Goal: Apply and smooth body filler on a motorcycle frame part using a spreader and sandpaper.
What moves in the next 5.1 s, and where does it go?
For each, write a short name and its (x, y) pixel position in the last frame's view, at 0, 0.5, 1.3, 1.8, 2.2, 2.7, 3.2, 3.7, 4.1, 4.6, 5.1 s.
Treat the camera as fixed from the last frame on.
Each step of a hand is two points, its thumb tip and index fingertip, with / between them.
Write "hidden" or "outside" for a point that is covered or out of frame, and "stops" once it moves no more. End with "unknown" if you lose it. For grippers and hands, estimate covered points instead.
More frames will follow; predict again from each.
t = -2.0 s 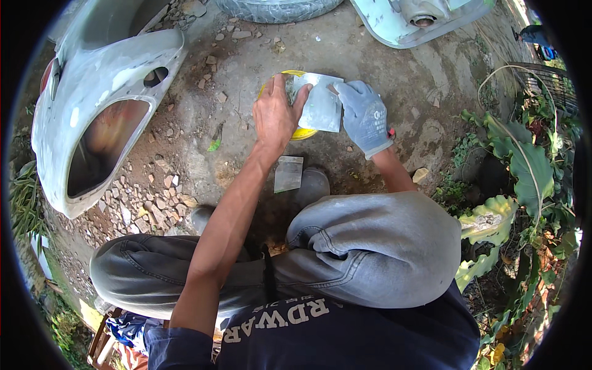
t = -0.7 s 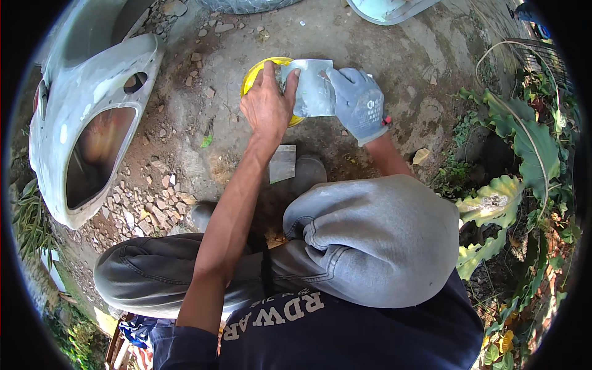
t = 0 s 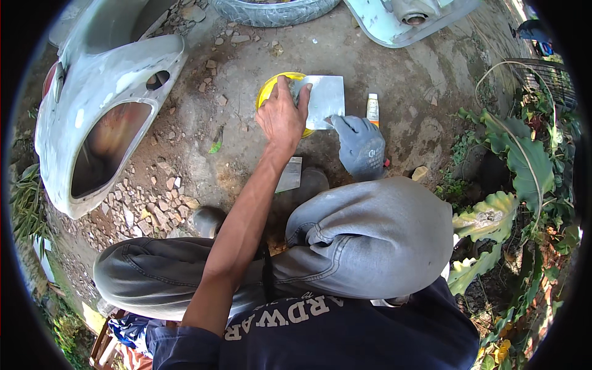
red and black utility knife: (356, 141) (355, 114) (361, 114) (353, 116) (353, 131) (355, 132) (353, 126) (357, 116) (357, 121) (357, 131) (356, 132)
left hand: (309, 88)/(285, 84) (310, 106)/(290, 87) (314, 95)/(304, 91) (303, 100)/(293, 93) (305, 97)/(297, 91) (305, 96)/(299, 90) (313, 88)/(302, 86) (313, 82)/(297, 84) (314, 81)/(302, 84) stops
right hand: (343, 134)/(331, 117) (341, 102)/(334, 88) (344, 103)/(339, 94) (335, 109)/(329, 98) (339, 116)/(332, 104) (341, 119)/(334, 106) (341, 113)/(337, 99) (340, 107)/(333, 96) (341, 113)/(332, 101) (341, 118)/(332, 106) (339, 118)/(332, 105)

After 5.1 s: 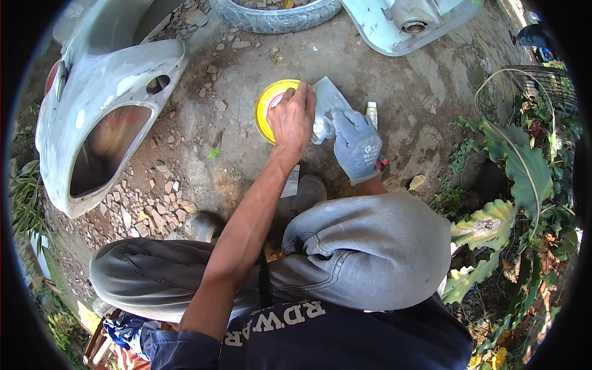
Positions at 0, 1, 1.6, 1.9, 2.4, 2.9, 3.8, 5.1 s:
square metal filler spreader: (328, 107) (331, 107) (326, 105) (326, 105) (326, 107) (330, 109) (315, 100) (318, 102)
red and black utility knife: (355, 140) (354, 144) (356, 124) (357, 127) (355, 139) (352, 149) (352, 120) (352, 136)
left hand: (311, 91)/(303, 91) (315, 92)/(305, 93) (314, 91)/(304, 90) (314, 91)/(306, 90) (314, 92)/(304, 92) (315, 90)/(304, 91) (309, 91)/(289, 86) (309, 91)/(289, 92)
right hand: (339, 126)/(333, 112) (338, 127)/(334, 117) (337, 115)/(333, 105) (341, 120)/(335, 109) (340, 127)/(334, 114) (341, 133)/(336, 119) (336, 111)/(333, 98) (334, 124)/(329, 109)

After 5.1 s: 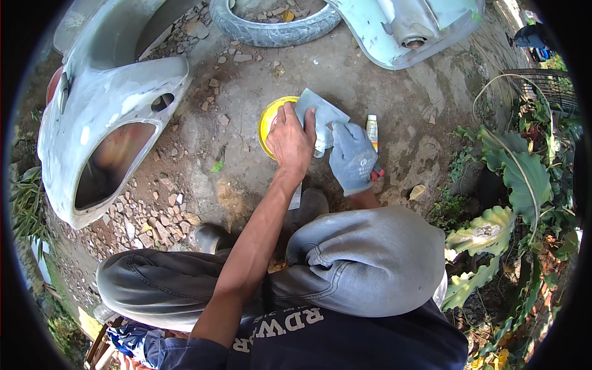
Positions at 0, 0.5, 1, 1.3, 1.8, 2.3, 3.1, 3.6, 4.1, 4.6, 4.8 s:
red and black utility knife: (353, 150) (356, 154) (358, 153) (353, 160) (359, 152) (356, 148) (354, 132) (355, 140) (363, 126) (357, 121) (353, 123)
left hand: (311, 107)/(291, 108) (312, 113)/(290, 109) (313, 112)/(291, 110) (311, 108)/(290, 107) (314, 110)/(292, 108) (315, 111)/(294, 108) (320, 99)/(316, 88) (324, 95)/(316, 87) stops
right hand: (335, 138)/(330, 124) (341, 140)/(337, 127) (341, 144)/(338, 134) (340, 144)/(336, 133) (346, 138)/(342, 126) (345, 133)/(344, 123) (335, 122)/(331, 117) (338, 129)/(332, 120) (343, 126)/(336, 115) (348, 117)/(346, 110) (344, 115)/(342, 109)

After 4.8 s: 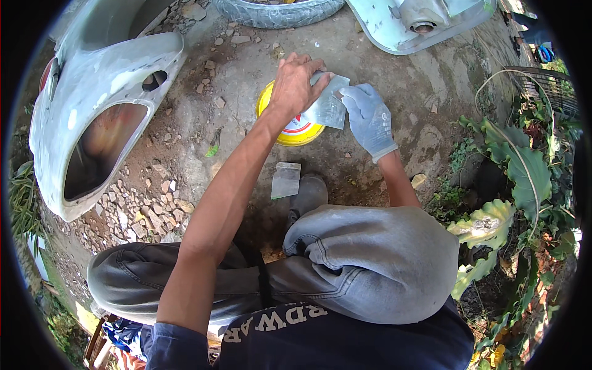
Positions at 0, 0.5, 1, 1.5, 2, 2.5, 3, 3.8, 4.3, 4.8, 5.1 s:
square metal filler spreader: (327, 101) (327, 105) (328, 105) (327, 102) (330, 103) (326, 102) (333, 99) (330, 100) (315, 101) (312, 107) (311, 110)
red and black utility knife: (356, 107) (355, 112) (359, 124) (359, 122) (363, 131) (353, 137) (359, 121) (345, 171) (357, 134) (342, 140) (341, 141)
left hand: (331, 77)/(320, 69) (334, 80)/(324, 73) (334, 80)/(325, 72) (332, 78)/(324, 70) (334, 78)/(326, 71) (330, 78)/(322, 70) (335, 74)/(324, 69) (322, 72)/(310, 65) (309, 122)/(281, 93) (322, 141)/(277, 100) (324, 144)/(276, 105)
right hand: (348, 99)/(345, 93) (344, 104)/(341, 98) (343, 112)/(338, 104) (343, 116)/(335, 102) (349, 116)/(338, 105) (341, 126)/(331, 113) (351, 105)/(350, 97) (362, 150)/(348, 148) (354, 132)/(353, 133) (335, 135)/(346, 137) (332, 134)/(346, 143)

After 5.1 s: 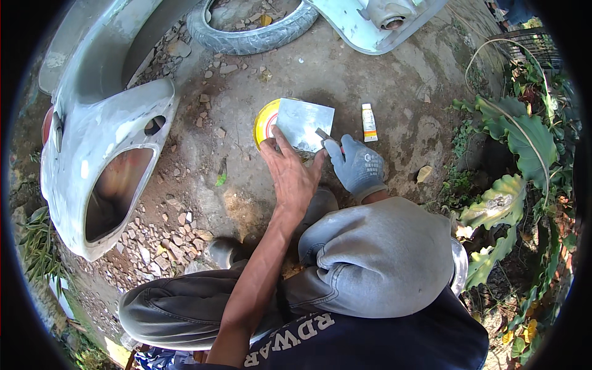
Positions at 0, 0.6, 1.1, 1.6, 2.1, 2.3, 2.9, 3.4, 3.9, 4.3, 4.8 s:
red and black utility knife: (339, 149) (342, 149) (342, 147) (352, 142) (342, 151) (343, 156) (348, 147) (348, 144) (350, 152) (343, 153) (361, 137)
left hand: (323, 155)/(271, 128) (324, 155)/(271, 132) (325, 159)/(272, 139) (328, 159)/(276, 139) (322, 158)/(269, 138) (324, 161)/(269, 143) (325, 159)/(269, 142) (324, 159)/(268, 142) (324, 159)/(266, 141) (323, 161)/(267, 140) (321, 160)/(266, 135)
right hand: (329, 144)/(344, 150) (327, 143)/(347, 151) (329, 144)/(348, 152) (336, 134)/(352, 143) (328, 147)/(344, 155) (328, 150)/(344, 157) (332, 140)/(349, 150) (333, 138)/(349, 149) (341, 145)/(352, 152) (330, 151)/(345, 154) (353, 125)/(356, 130)

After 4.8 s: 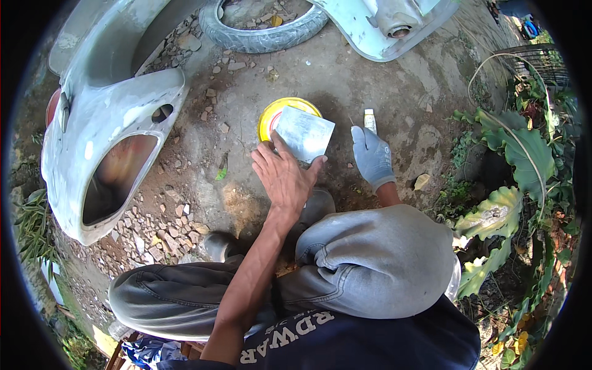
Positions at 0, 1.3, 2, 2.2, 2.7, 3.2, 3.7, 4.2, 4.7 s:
square metal filler spreader: (304, 133) (303, 117) (304, 117) (307, 116) (302, 112) (307, 111) stops
red and black utility knife: (362, 141) (352, 137) (349, 138) (351, 140) (336, 107) (349, 125) (351, 148) (353, 149) (353, 155)
left hand: (321, 161)/(268, 133) (298, 120)/(279, 100) (296, 113)/(278, 95) (301, 114)/(284, 95) (291, 101)/(271, 74) (294, 102)/(284, 84) (301, 103)/(290, 86) (300, 101)/(291, 85) (303, 104)/(295, 87)
right hand: (355, 129)/(357, 134) (336, 131)/(326, 118) (339, 130)/(333, 118) (341, 128)/(334, 117) (324, 103)/(317, 94) (333, 117)/(325, 110) (337, 137)/(326, 123) (340, 140)/(328, 124) (340, 146)/(332, 131)

